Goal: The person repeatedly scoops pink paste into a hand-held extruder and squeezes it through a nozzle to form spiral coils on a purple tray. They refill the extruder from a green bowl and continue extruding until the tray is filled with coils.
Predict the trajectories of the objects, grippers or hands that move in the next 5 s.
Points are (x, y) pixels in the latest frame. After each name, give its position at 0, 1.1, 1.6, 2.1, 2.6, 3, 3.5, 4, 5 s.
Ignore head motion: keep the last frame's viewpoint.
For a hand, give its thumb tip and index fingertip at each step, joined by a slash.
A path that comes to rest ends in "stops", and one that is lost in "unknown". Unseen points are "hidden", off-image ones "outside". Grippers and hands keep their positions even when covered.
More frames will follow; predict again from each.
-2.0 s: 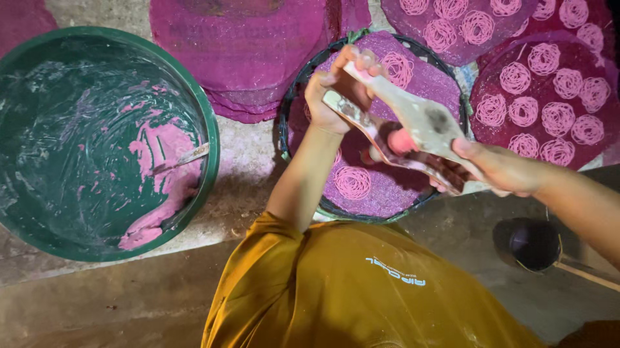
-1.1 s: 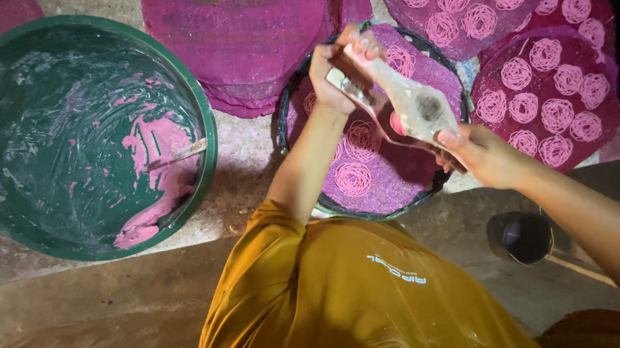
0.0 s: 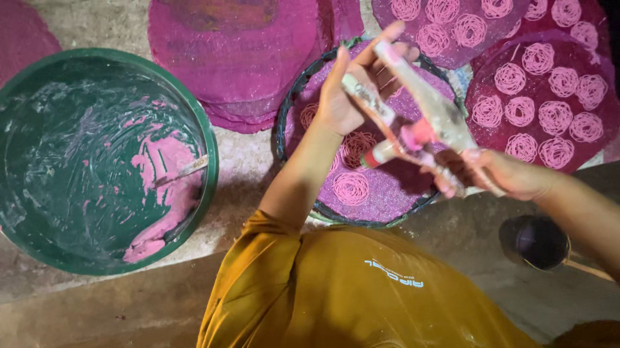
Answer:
wooden hand-press extruder: (421, 128) (519, 150) (415, 140) (382, 126) (378, 123) (391, 114) (400, 102) (418, 106) (422, 79)
left hand: (334, 48)/(393, 31) (334, 140)/(342, 126) (269, 111)/(303, 88) (306, 72)/(321, 74) (304, 67)/(318, 72) (316, 53)/(344, 55) (343, 121)/(346, 100) (332, 29)/(361, 44) (346, 7)/(366, 22)
right hand: (468, 155)/(438, 170) (533, 211)/(464, 175) (469, 174)/(418, 182) (422, 143)/(424, 176) (416, 141)/(422, 170) (426, 131)/(430, 156) (432, 125)/(427, 141) (461, 117)/(449, 155) (460, 96)/(461, 123)

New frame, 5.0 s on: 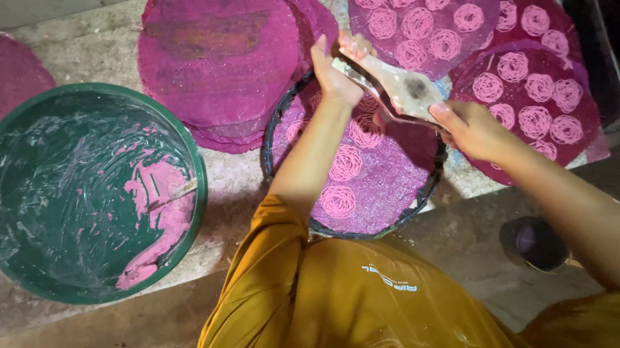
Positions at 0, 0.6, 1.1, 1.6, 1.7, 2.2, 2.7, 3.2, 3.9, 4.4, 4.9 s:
wooden hand-press extruder: (400, 94) (420, 85) (403, 167) (399, 160) (394, 160) (403, 149) (426, 136) (288, 341) (98, 288) (69, 243) (86, 241)
paste-covered spatula: (173, 195) (173, 195) (173, 195) (173, 195) (173, 195) (173, 195) (173, 195) (173, 195) hidden hidden (201, 186)
left hand: (323, 32)/(342, 45) (356, 94)/(351, 86) (329, 100)/(350, 120) (327, 103)/(345, 123) (323, 100)/(340, 120) (340, 99)/(370, 111) (364, 168)/(366, 132) outside (92, 321)/(121, 288) (91, 252)/(59, 243) (103, 245)/(68, 235)
right hand: (437, 108)/(441, 133) (445, 107)/(443, 129) (443, 178)/(442, 209) (435, 180)/(436, 190) (429, 179)/(430, 193) (441, 172)/(440, 185) (455, 164)/(450, 175) (364, 337)/(354, 264) (119, 211)/(103, 215) (181, 177)/(182, 170) (222, 179)/(226, 177)

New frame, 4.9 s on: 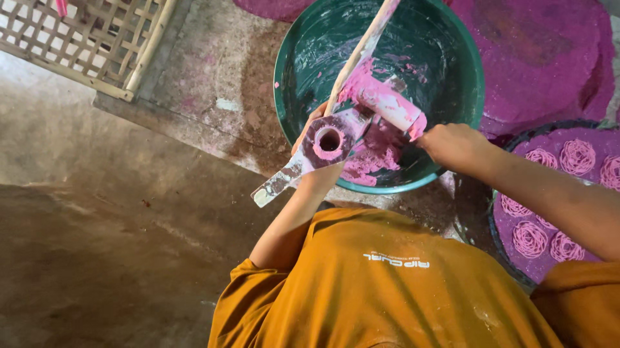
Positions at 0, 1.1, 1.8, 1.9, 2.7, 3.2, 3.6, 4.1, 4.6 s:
wooden hand-press extruder: (341, 121) (359, 114) (360, 97) (373, 104) (359, 60) (384, 98) (355, 107) (343, 96) (316, 57)
paste-covered spatula: (412, 141) (392, 136) (410, 111) (400, 120) (405, 81) (411, 118) (410, 127) (416, 116) (369, 141)
left hand: (350, 133)/(334, 106) (365, 135)/(367, 117) (362, 114)/(361, 82) (376, 127)/(379, 92) (358, 86)/(335, 22) (369, 110)/(369, 65) (355, 126)/(361, 99) (352, 116)/(349, 78) (322, 83)/(317, 61)
right hand: (429, 148)/(426, 148) (438, 143)/(433, 139) (454, 129)/(453, 121) (431, 131)/(422, 124) (426, 121)/(420, 93) (433, 133)/(430, 121) (475, 146)/(465, 140) (445, 141)/(435, 126) (404, 162)/(396, 144)

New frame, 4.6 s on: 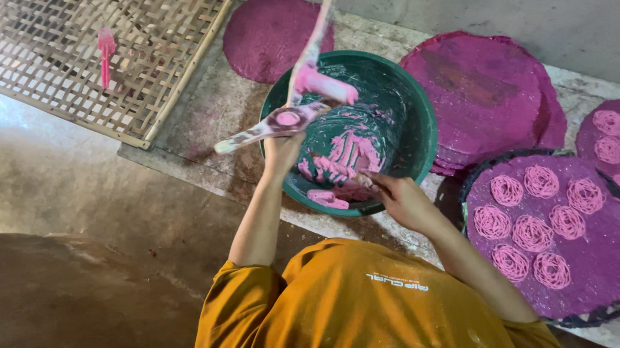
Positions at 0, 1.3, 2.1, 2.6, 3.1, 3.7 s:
wooden hand-press extruder: (295, 106) (581, 272) outside outside (591, 272) (611, 264)
paste-covered spatula: (347, 174) (368, 155) stops
round dark-rimmed tray with purple mat: (550, 237) (550, 237) (519, 219) (566, 225) stops
left hand: (302, 126)/(297, 110) (540, 269)/(558, 239) (457, 166)/(470, 146) (590, 219)/outside (549, 181)/(565, 184) (569, 174)/(587, 179)
right hand: (377, 189)/(369, 175) outside/(583, 293) outside outside/(601, 331) outside/(592, 328) outside/(607, 316)

